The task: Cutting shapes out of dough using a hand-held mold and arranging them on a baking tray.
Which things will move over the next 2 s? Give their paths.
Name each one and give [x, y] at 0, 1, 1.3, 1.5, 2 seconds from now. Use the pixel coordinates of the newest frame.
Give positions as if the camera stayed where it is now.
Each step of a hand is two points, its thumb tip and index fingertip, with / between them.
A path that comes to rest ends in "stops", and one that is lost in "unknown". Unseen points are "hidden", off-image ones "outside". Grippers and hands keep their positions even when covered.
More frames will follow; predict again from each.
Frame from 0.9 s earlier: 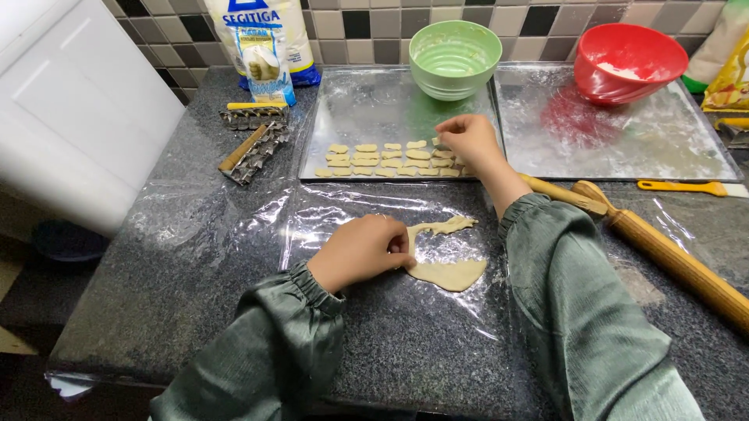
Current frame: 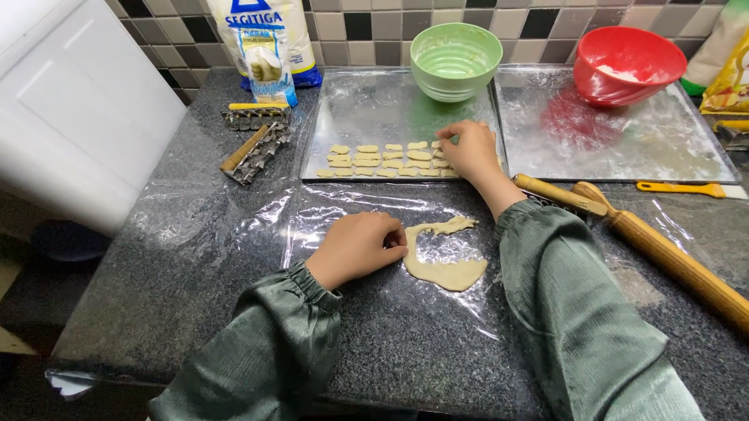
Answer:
left hand: [400, 252]/[394, 247] [395, 246]/[389, 240] [395, 246]/[389, 240] [396, 246]/[390, 241] [395, 225]/[391, 230]
right hand: [445, 145]/[440, 139] [438, 142]/[437, 140] [442, 144]/[439, 141] [443, 145]/[438, 141] [458, 137]/[440, 132]

